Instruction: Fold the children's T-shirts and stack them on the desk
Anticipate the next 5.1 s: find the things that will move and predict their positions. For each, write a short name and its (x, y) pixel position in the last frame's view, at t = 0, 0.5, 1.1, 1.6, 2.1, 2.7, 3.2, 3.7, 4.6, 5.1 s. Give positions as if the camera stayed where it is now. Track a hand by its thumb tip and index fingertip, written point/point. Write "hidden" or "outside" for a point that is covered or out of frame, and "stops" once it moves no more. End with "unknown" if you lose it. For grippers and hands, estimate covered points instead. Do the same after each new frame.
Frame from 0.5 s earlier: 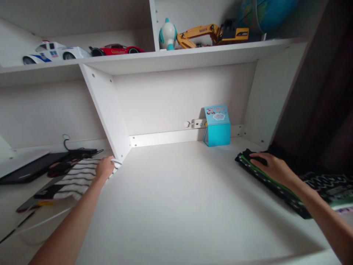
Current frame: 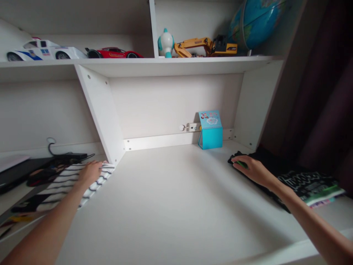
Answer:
white T-shirt with black stripes: (71, 184) (174, 186) (248, 215) (217, 139) (216, 176) (192, 166) (187, 200) (187, 200) (176, 194) (177, 194)
left hand: (102, 168)/(103, 169) (195, 193)/(199, 197) (201, 189)/(195, 190) (154, 117)/(151, 120) (131, 112)/(129, 113) unknown
right hand: (235, 164)/(232, 162) (193, 194)/(185, 191) (266, 190)/(275, 203) (300, 90)/(289, 89) (266, 107)/(268, 109) (261, 168)/(258, 162) (218, 169)/(213, 172) (203, 162)/(204, 158) (161, 156)/(163, 154) (162, 151)/(163, 150)

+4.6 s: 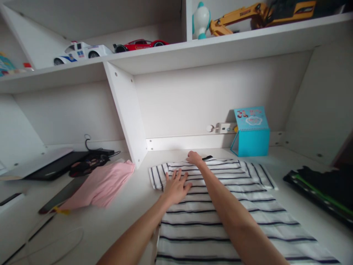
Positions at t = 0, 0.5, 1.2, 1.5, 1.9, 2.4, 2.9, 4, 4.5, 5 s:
white T-shirt with black stripes: (207, 210) (208, 210) (208, 207) (206, 210) (210, 214) (219, 221) (225, 222) (235, 195) (245, 181) (267, 222)
left hand: (191, 183)/(188, 173) (182, 175)/(178, 169) (157, 166)/(156, 166) (155, 168)/(154, 166) (154, 167)/(153, 165) (156, 167)/(153, 164) outside/(177, 258) (154, 187)/(157, 173) (151, 171)/(150, 153) (129, 114)/(130, 127)
right hand: (186, 159)/(188, 156) (187, 153)/(188, 152) (190, 152)/(190, 152) (189, 156)/(189, 155) (168, 176)/(164, 172) (341, 264)/(311, 230) outside outside/(344, 184) outside unknown

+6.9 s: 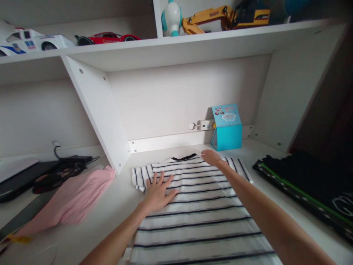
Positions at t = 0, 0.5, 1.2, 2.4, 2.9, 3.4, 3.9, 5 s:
white T-shirt with black stripes: (196, 208) (195, 208) (196, 213) (211, 224) (217, 216) (224, 221) (215, 224) (215, 224)
right hand: (201, 158)/(203, 155) (199, 151)/(198, 151) (165, 171)/(165, 163) outside unknown

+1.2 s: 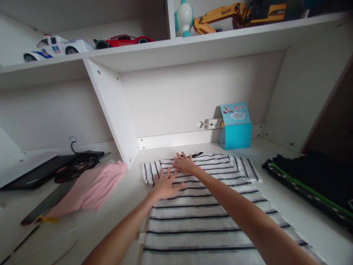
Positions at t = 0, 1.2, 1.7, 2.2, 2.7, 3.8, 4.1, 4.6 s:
white T-shirt with black stripes: (204, 206) (220, 215) (225, 210) (233, 213) (224, 215) (224, 215) (226, 217) (227, 219)
left hand: (183, 183)/(177, 170) (153, 155)/(152, 154) (190, 149)/(190, 149) (188, 160)/(189, 155) (181, 170)/(180, 162) (184, 170)/(181, 162) (182, 169)/(182, 163) (182, 170)/(185, 164)
right hand: (174, 166)/(173, 159) outside unknown

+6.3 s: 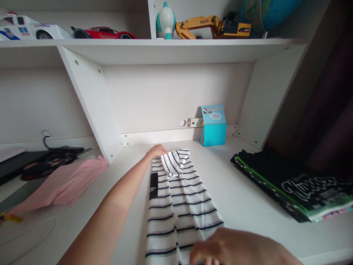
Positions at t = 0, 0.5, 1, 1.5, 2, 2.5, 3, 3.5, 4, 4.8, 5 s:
white T-shirt with black stripes: (179, 200) (179, 194) (178, 187) (181, 191) (182, 195) (183, 198) (183, 198) (180, 198) (191, 222) (189, 197) (189, 196)
left hand: (168, 153)/(166, 154) (161, 159)/(162, 157) (161, 159)/(162, 157) (161, 160)/(162, 156) (162, 160)/(162, 157) (167, 162)/(168, 157) (169, 162)/(167, 155) outside/(191, 238) outside (167, 173)/(164, 172) (165, 173)/(164, 171)
right hand: outside/(194, 260) (191, 151)/(188, 151) (186, 148)/(188, 151) (188, 145)/(186, 145) (194, 161)/(196, 164) (184, 162)/(185, 155) outside/(205, 222) outside/(212, 234) (262, 253)/(231, 236) (198, 169)/(199, 167) (199, 169)/(201, 165)

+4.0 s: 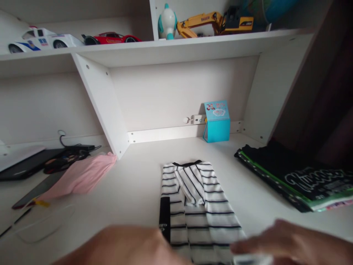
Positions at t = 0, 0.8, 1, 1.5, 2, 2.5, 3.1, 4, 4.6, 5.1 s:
white T-shirt with black stripes: (194, 210) (193, 190) (194, 190) (192, 177) (190, 192) (187, 191) (182, 201) (191, 181) (185, 184) (192, 185)
left hand: (177, 258)/(196, 250) (172, 167)/(169, 166) (170, 167)/(168, 166) (172, 156)/(170, 154) (160, 172)/(163, 173) (158, 174)/(159, 170) (165, 169)/(170, 165) (194, 151)/(196, 147) (181, 197)/(172, 175) (172, 178)/(172, 178)
right hand: (257, 231)/(230, 218) (202, 163)/(202, 161) (203, 164)/(204, 160) (208, 151)/(210, 145) (210, 241)/(194, 233) (196, 166)/(194, 167) (199, 169)/(190, 161) (226, 174)/(221, 174) unknown

